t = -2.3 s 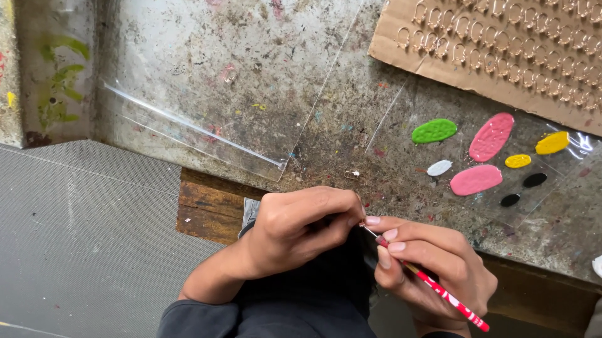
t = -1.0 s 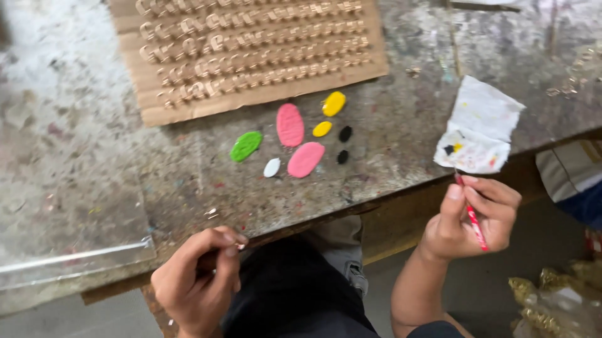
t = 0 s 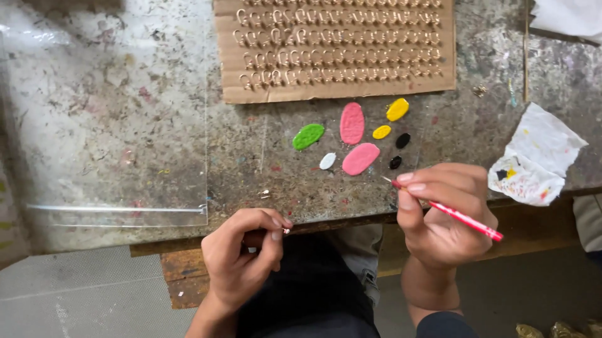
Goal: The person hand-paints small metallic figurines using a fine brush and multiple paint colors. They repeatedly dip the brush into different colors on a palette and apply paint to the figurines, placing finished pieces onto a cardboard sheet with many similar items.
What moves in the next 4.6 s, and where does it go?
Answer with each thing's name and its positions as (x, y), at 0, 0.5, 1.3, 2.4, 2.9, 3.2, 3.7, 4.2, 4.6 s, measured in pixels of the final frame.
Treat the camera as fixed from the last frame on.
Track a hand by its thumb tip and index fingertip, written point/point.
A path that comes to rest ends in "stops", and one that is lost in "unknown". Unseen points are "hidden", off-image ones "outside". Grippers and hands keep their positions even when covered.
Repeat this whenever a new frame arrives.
red fine paintbrush: (444, 208) (398, 194) (448, 147) (445, 173) (337, 251) (331, 251) stops
left hand: (275, 226)/(275, 228) (277, 228)/(275, 226) (280, 229)/(276, 228) (275, 226)/(269, 225) (272, 227)/(266, 219) stops
right hand: (406, 187)/(417, 193) (362, 178)/(372, 181) (408, 130)/(419, 134) (412, 162)/(419, 156) (298, 236)/(310, 236) (296, 241)/(307, 237) (295, 242)/(304, 237) stops

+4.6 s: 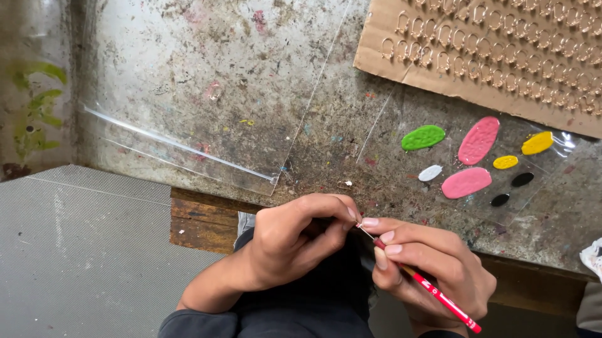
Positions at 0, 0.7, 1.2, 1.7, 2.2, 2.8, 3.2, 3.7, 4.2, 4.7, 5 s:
red fine paintbrush: (420, 279) (421, 280) (421, 279) (420, 279) (420, 279) (420, 278) (422, 279) (425, 281) (484, 301) outside (592, 216)
right hand: (377, 252)/(390, 252) (378, 255)/(392, 253) (376, 256)/(391, 252) (378, 254)/(390, 252) (377, 256)/(392, 254) (378, 258)/(392, 253) (379, 256)/(393, 254) (382, 256)/(399, 253) (444, 262)/(457, 260) (560, 191)/(577, 200) (550, 175)/(560, 183)

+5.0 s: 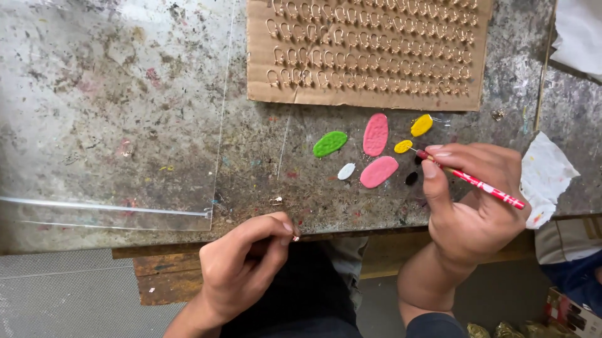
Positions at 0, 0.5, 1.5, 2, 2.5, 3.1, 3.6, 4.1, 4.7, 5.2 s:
red fine paintbrush: (468, 178) (470, 178) (360, 256) (358, 256) (358, 256) (358, 257) (360, 259) (402, 283) (450, 268) (454, 269)
small gold earring figurine: (295, 238) (297, 238) (295, 241) (294, 241) (293, 241) (293, 241) (294, 242) (298, 241) (302, 242) (300, 319)
left hand: (285, 235)/(285, 231) (286, 236)/(285, 230) (282, 243)/(286, 233) (280, 242)/(285, 234) (279, 244)/(284, 233) (279, 243)/(285, 234) (279, 244)/(286, 234) (286, 242)/(290, 236) (292, 241)/(290, 237) (280, 314)/(287, 315)
right hand: (431, 154)/(440, 158) (433, 153)/(440, 160) (314, 240)/(326, 243) (312, 241)/(324, 243) (312, 239)/(323, 244) (312, 241)/(324, 244) (316, 246)/(329, 244) (358, 266)/(372, 263) (411, 247)/(427, 238) (412, 243)/(424, 241)

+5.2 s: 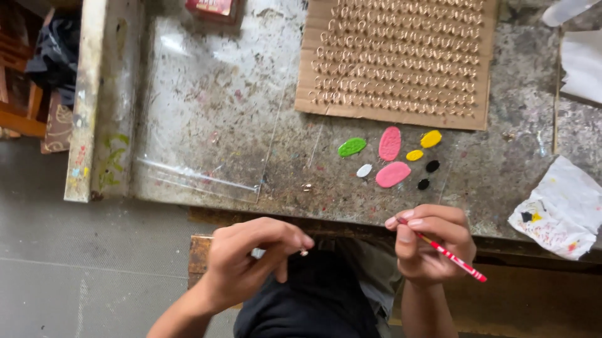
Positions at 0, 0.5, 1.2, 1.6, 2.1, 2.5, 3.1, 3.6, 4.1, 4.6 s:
red fine paintbrush: (442, 250) (434, 251) (419, 243) (419, 245) (427, 250) (428, 249) (442, 252) (577, 286) (571, 270) (573, 280)
small gold earring figurine: (304, 253) (310, 148) (318, 37) stops
small gold earring figurine: (307, 187) (307, 187) (307, 187) (307, 187) (307, 187) (307, 187) hidden hidden hidden (299, 227)
left hand: (290, 243)/(295, 246) (290, 58)/(297, 60) (306, 29)/(311, 25) (307, 29)/(316, 26) (293, 5)/(310, 6) (300, 188)/(286, 176) (306, 194)/(306, 197) (303, 199)/(309, 207) (310, 196)/(313, 209) (300, 217)/(304, 227)
right hand: (405, 224)/(418, 226) (402, 227)/(415, 227) (394, 224)/(408, 225) (393, 226)/(408, 228) (400, 220)/(411, 225) (402, 217)/(413, 221) (412, 223)/(428, 230) (572, 256)/(576, 265) (571, 238)/(566, 253) (588, 256)/(571, 269)

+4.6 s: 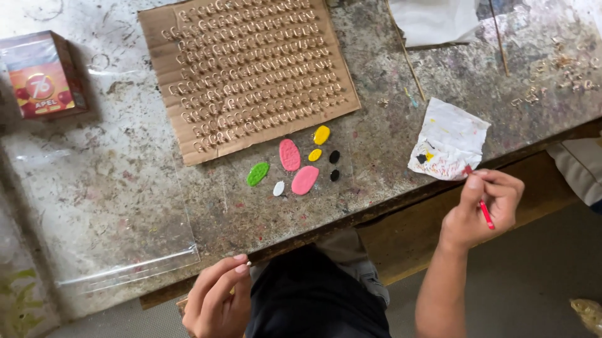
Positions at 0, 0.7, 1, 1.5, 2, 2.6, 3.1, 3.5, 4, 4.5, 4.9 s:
red fine paintbrush: (480, 198) (447, 200) (362, 198) (327, 189) (322, 190) (327, 188) (324, 186) (330, 185) (308, 241) (293, 246) (292, 248)
small gold earring figurine: (248, 264) (254, 258) (252, 262) (254, 257) (255, 258) (256, 251) (269, 245) stops
left hand: (239, 260)/(245, 269) (243, 260)/(240, 263) (242, 265)/(240, 266) (247, 263)/(243, 263) (247, 260)/(241, 259) (242, 254)/(240, 255) (252, 250)/(249, 251) (252, 249)/(249, 246) (246, 248)/(245, 248) stops
right hand: (481, 176)/(477, 190) (425, 174)/(437, 180) (337, 187)/(344, 189) (305, 181)/(313, 181) (302, 182)/(312, 183) (306, 179)/(317, 179) (304, 177)/(315, 178) (308, 174)/(320, 178) (278, 245)/(288, 245) (264, 244)/(271, 244) (264, 245)/(271, 246)

